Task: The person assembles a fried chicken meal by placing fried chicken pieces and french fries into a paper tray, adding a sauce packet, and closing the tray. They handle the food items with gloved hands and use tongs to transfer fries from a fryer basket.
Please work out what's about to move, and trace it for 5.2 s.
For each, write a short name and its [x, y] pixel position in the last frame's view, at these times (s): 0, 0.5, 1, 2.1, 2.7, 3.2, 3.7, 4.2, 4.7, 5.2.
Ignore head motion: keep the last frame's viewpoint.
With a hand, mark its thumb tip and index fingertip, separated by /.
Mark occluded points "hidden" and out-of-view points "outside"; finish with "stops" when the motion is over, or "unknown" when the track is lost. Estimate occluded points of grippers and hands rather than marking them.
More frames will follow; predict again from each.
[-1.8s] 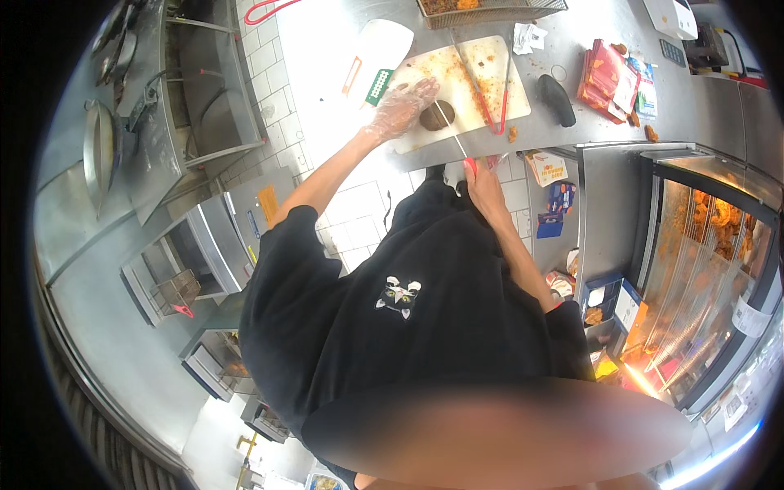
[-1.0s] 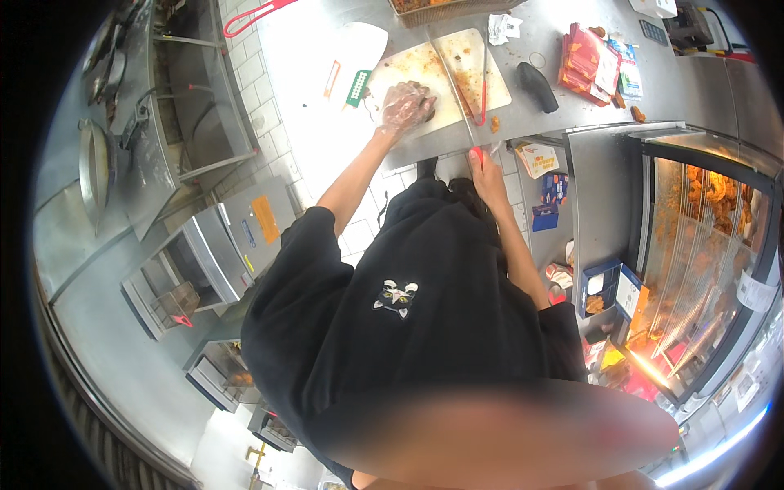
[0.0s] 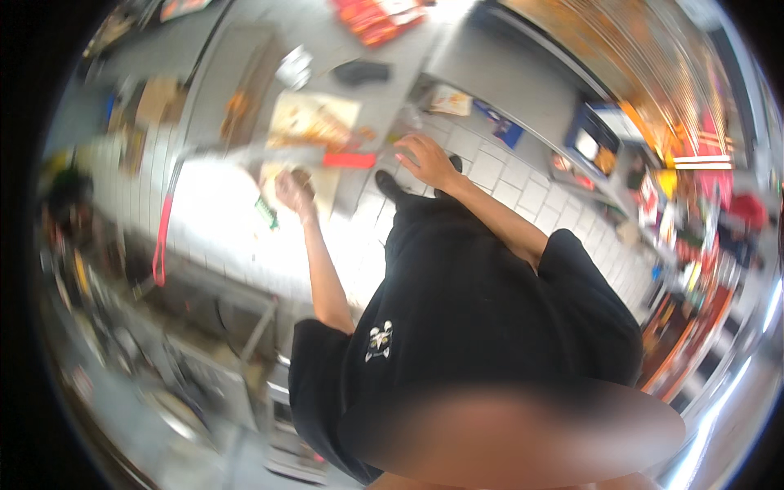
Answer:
round brown patty: [301, 184] hidden hidden [615, 162] stops
meal box with rice and fried chicken: [600, 141] [585, 142] [591, 146] [596, 149] [609, 160] stops
clear packet of green sauce: hidden hidden hidden hidden hidden hidden hidden hidden [715, 202] [711, 173]
left hand: [286, 169]/[295, 172] [586, 140]/[575, 133] [588, 145]/[585, 143] [577, 133]/[570, 123] [582, 146]/[582, 128] [587, 146]/[583, 133] [543, 126]/[540, 116] [527, 188]/[517, 186] [541, 240]/[531, 239] [538, 209]/[527, 206]
right hand: [400, 156]/[400, 144] [601, 169]/[605, 167] [592, 172]/[595, 167] [595, 177]/[599, 175] [606, 191]/[597, 201] [616, 219]/[606, 215] [681, 217]/[676, 216] [705, 201]/[703, 201] [720, 200]/[721, 203] [714, 171]/[714, 169]

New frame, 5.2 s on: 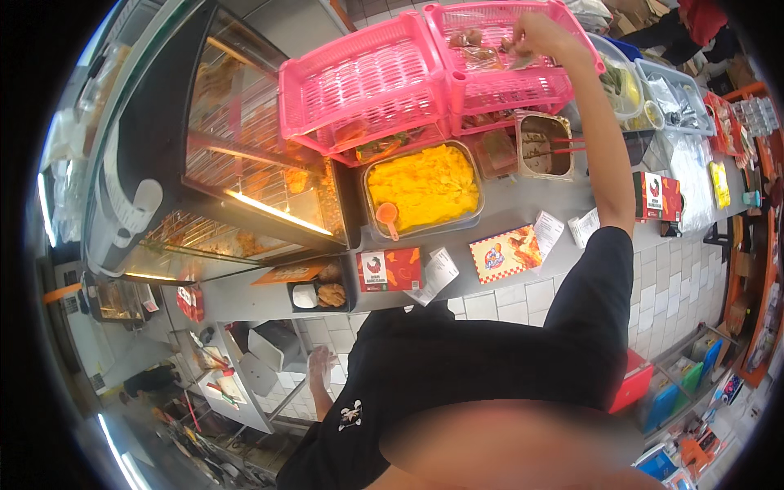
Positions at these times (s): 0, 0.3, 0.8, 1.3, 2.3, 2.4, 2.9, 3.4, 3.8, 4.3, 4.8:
clear packet of green sauce: [521, 56] [546, 49] [341, 303] [320, 267] [465, 256] [514, 228] [631, 97] hidden hidden hidden hidden
orange and green sauce packet: [386, 146] [386, 146] [386, 146] [386, 146] [386, 146] [386, 146] [386, 146] [374, 149] [383, 140] [418, 128] [447, 143]
left hand: [324, 348]/[325, 346] [329, 360]/[334, 357] [314, 349]/[318, 349] [300, 339]/[305, 339] [306, 331]/[312, 328] [303, 321]/[310, 321] [316, 327]/[318, 324] [328, 345]/[331, 345] [336, 351]/[338, 350] [348, 365]/[354, 366] [363, 384]/[367, 384]
right hand: [520, 46]/[521, 42] [540, 14]/[539, 8] [329, 283]/[331, 278] [319, 259]/[326, 255] [467, 250]/[487, 248] [519, 230]/[534, 231] [637, 93]/[642, 96] [389, 152]/[389, 148] [382, 133]/[384, 113] [409, 132]/[411, 126] [433, 143]/[443, 147]

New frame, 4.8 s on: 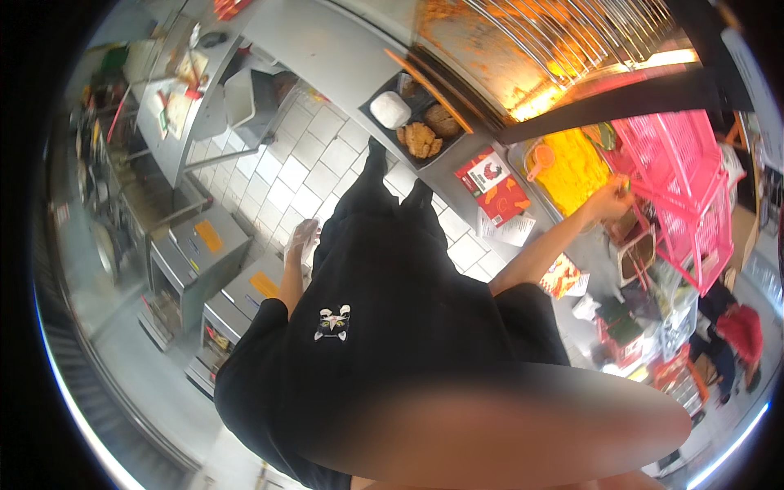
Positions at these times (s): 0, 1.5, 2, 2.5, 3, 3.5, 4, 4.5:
red-handled fryer basket of fries: hidden [213, 348] [208, 357] [210, 357] [216, 356] [217, 357] [211, 365] [207, 368]
left hand: [318, 221]/[318, 221] [364, 292]/[371, 285] [343, 296]/[349, 290] [335, 324]/[342, 317] [330, 312]/[337, 307] [336, 311]/[342, 303] [316, 336]/[319, 327] [223, 387]/[226, 375]
right hand: [618, 173]/[615, 181] [224, 330]/[227, 326] [220, 331]/[223, 328] [220, 329]/[223, 325] [223, 329]/[226, 325] [225, 330]/[227, 326] [213, 336]/[215, 334] [209, 336]/[211, 333]

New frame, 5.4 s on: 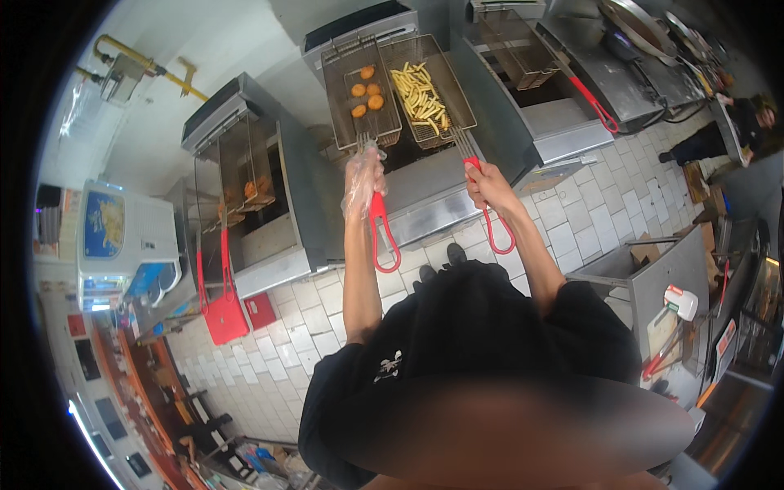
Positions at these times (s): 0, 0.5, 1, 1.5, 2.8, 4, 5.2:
red-handled fryer basket of fries: [426, 92] [484, 36] [578, 12] [564, 44] [547, 50] stops
red-handled fryer basket of nuggets: [363, 96] [416, 44] [528, 13] [525, 37] [521, 50] stops
pair of round fried nuggets: [363, 81] [416, 37] [516, 15] [502, 34] hidden hidden hidden
left hand: [373, 146]/[378, 160] [433, 90]/[436, 107] [559, 36]/[561, 51] [568, 49]/[572, 59] [397, 302]/[397, 300] [293, 316]/[297, 315] [449, 406]/[449, 396]
right hand: [468, 163]/[470, 176] [534, 97]/[536, 110] [615, 50]/[618, 59] [604, 72]/[608, 79] [442, 341]/[426, 360] [264, 296]/[251, 280] [411, 442]/[410, 439]

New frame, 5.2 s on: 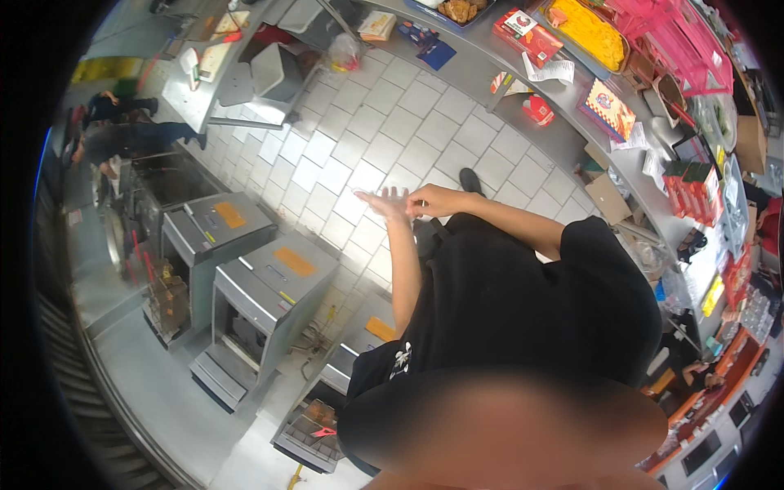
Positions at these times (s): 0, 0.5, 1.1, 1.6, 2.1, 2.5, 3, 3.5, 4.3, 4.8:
white, orange and green paper carton: [505, 83] [505, 83] [514, 88] [521, 84] [394, 125] [261, 189] [231, 107] [184, 123] [130, 212] [109, 260]
white, orange and green paper carton: hidden hidden hidden hidden hidden [308, 219] [206, 135] [200, 95] [153, 141] hidden
left hand: [356, 193]/[370, 185] [420, 187]/[432, 183] [430, 185]/[439, 182] [429, 187]/[438, 185] [400, 180]/[401, 180] [333, 191]/[342, 180] [223, 144]/[225, 146] [209, 100]/[223, 103] [133, 271]/[137, 274] [180, 309]/[179, 310]
right hand: [411, 209]/[413, 209] [487, 104]/[488, 94] [526, 89]/[517, 80] [533, 75]/[533, 71] [416, 125]/[415, 122] [303, 159]/[297, 155] [268, 78]/[272, 76] [216, 84]/[224, 84] [146, 196]/[150, 194] [112, 241]/[120, 239]

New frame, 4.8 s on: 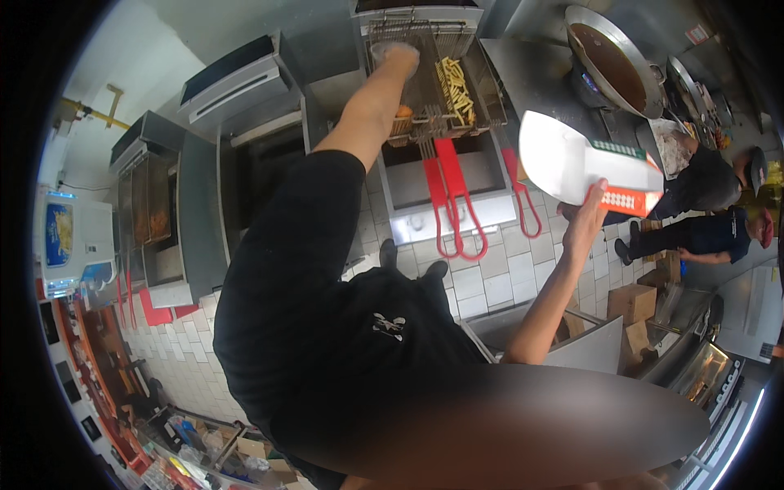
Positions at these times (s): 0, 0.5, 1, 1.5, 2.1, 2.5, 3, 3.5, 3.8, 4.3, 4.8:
white, orange and green paper carton: [588, 168] [490, 65] [468, 54] [469, 49] [470, 47] [498, 53] [488, 53] [497, 58] [505, 63] [494, 57] [497, 45]
pair of round fried nuggets: hidden hidden hidden hidden [456, 51] [487, 52] [474, 53] [481, 55] [491, 60] [482, 60] [460, 60]
round fried nugget: [403, 113] [403, 113] [403, 113] [403, 113] [403, 113] [404, 102] [405, 86] [469, 70] [474, 76] [467, 75] hidden
round fried nugget: hidden hidden hidden hidden hidden hidden [418, 118] [418, 118] [420, 101] [424, 65] hidden
left hand: [401, 69]/[406, 61] [389, 78]/[398, 68] [398, 72]/[402, 60] [407, 64]/[401, 60] outside/[409, 2] [398, 123]/[397, 113] [403, 97]/[397, 88] [422, 60]/[415, 55] [407, 125]/[409, 119] [425, 72]/[421, 65] [423, 36]/[416, 36]
right hand: [604, 181]/[584, 179] [508, 53]/[494, 66] [483, 43]/[472, 55] [484, 39]/[474, 54] [488, 39]/[474, 48] [512, 49]/[499, 55] [503, 48]/[491, 55] [514, 54]/[501, 59] [520, 59]/[505, 64] [509, 53]/[496, 57] [514, 48]/[506, 49]

